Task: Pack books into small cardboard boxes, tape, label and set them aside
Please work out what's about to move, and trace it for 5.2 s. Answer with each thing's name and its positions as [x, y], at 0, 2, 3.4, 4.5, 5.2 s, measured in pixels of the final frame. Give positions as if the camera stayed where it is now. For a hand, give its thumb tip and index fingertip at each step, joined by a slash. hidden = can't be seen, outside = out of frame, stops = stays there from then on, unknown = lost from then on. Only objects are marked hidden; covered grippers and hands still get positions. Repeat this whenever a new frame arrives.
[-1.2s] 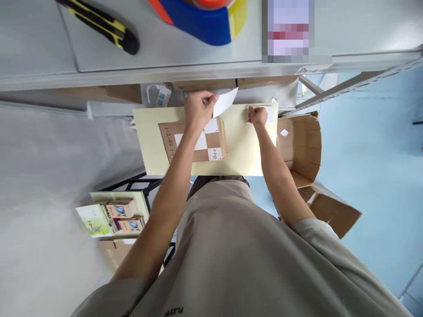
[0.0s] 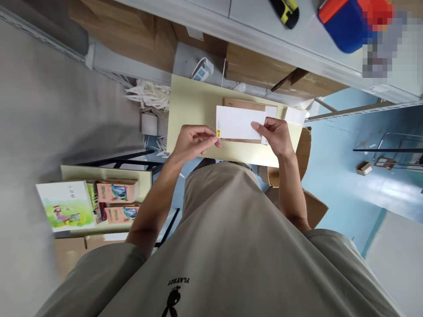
white adhesive label: [241, 123] [197, 131] [252, 138] [248, 121] [247, 122]
left hand: [220, 139]/[216, 142] [155, 88]/[150, 87] [242, 132]/[234, 137] [236, 120]/[234, 120] [235, 121]/[233, 121]
right hand: [252, 123]/[267, 136] [201, 131]/[208, 138] [267, 138]/[263, 142] [260, 121]/[260, 127] [258, 121]/[258, 128]

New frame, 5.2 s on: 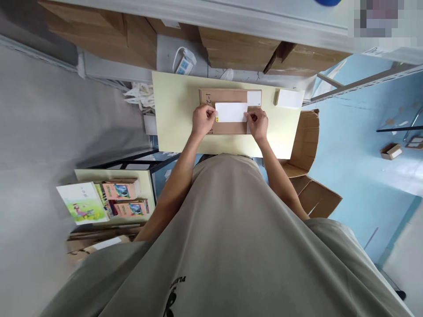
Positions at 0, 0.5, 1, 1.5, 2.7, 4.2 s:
white adhesive label: [231, 112] [230, 111] [229, 111] [231, 113] [236, 93] [275, 132]
small cardboard box with handwriting: [231, 111] [231, 111] [231, 111] [231, 111] [235, 113] [263, 149]
left hand: [218, 113]/[214, 113] [225, 109]/[219, 102] [232, 128]/[227, 109] [228, 133]/[224, 111] unknown
right hand: [243, 110]/[245, 117] [236, 113]/[237, 110] [231, 119]/[232, 105] [228, 127]/[229, 112] [260, 122]/[258, 121] [293, 160]/[288, 152]

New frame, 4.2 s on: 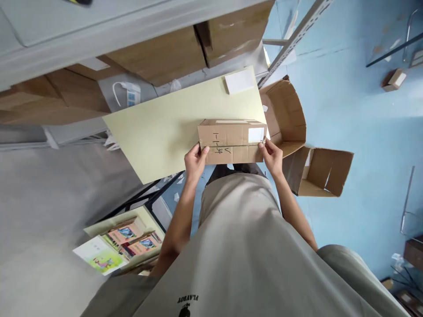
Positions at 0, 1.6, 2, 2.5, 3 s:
small cardboard box with handwriting: [232, 142] [278, 108] [278, 108] hidden hidden
left hand: [209, 145]/[209, 142] [281, 127]/[276, 117] [271, 131]/[266, 120] [188, 179]/[183, 168] [136, 265]/[138, 252]
right hand: [259, 143]/[258, 134] [285, 113]/[284, 119] [284, 112]/[283, 116] [205, 144]/[205, 138] [111, 250]/[120, 234]

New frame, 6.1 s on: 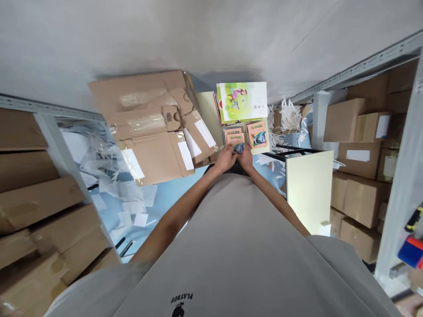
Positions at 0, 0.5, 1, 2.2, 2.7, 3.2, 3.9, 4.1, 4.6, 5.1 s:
small pink book: [235, 140] [254, 153] [328, 193] [363, 211] [354, 213] [355, 214] [359, 208] [366, 204] [367, 195] [369, 194]
left hand: [234, 155]/[235, 148] [248, 157]/[245, 154] [323, 194]/[314, 186] [358, 221]/[350, 211] [361, 217]/[343, 206] [351, 223]/[345, 214] [364, 213]/[347, 203] [363, 212]/[352, 203] [370, 192]/[348, 186] [375, 193]/[352, 186]
right hand: [235, 151]/[240, 146] [257, 160]/[258, 159] [334, 206]/[323, 199] [361, 217]/[347, 209] [361, 222]/[344, 212] [358, 222]/[344, 210] [370, 222]/[355, 210] [368, 208]/[350, 200] [380, 203]/[358, 195] [377, 202]/[357, 194]

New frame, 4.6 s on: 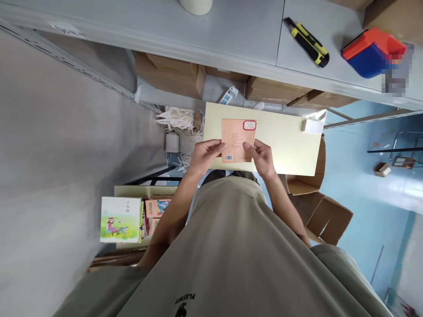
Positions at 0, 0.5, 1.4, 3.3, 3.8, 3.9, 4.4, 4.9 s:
small pink book: [238, 140] [239, 134] [258, 139] [222, 123] stops
left hand: [228, 144]/[227, 146] [231, 140]/[228, 144] [254, 144]/[245, 138] [202, 148]/[204, 142] [195, 159]/[195, 157] [197, 157]/[197, 155] [205, 149]/[203, 148] [207, 145]/[204, 146]
right hand: [244, 143]/[238, 145] [246, 138]/[240, 140] [269, 142]/[261, 137] [227, 132]/[226, 127] [193, 136]/[195, 136] [195, 136]/[199, 136] [204, 143]/[205, 141] [204, 144]/[203, 140]

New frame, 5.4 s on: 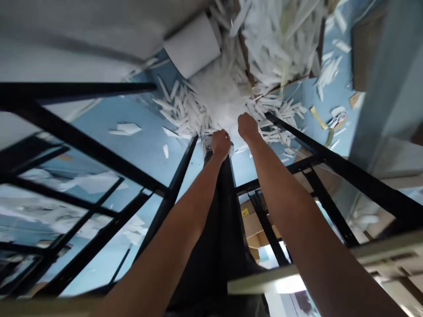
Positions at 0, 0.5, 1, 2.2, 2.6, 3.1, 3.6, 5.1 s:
small pink book: [366, 253] [366, 253] [366, 253] [366, 253] [366, 253] [366, 253] [364, 253] [298, 255]
translucent white foam sheet: [223, 99] [260, 176] hidden outside [319, 284] [314, 281] [309, 284] [305, 268]
left hand: [228, 137]/[229, 136] [236, 186]/[239, 184] unknown
right hand: [235, 122]/[234, 122] [282, 170]/[271, 156] unknown

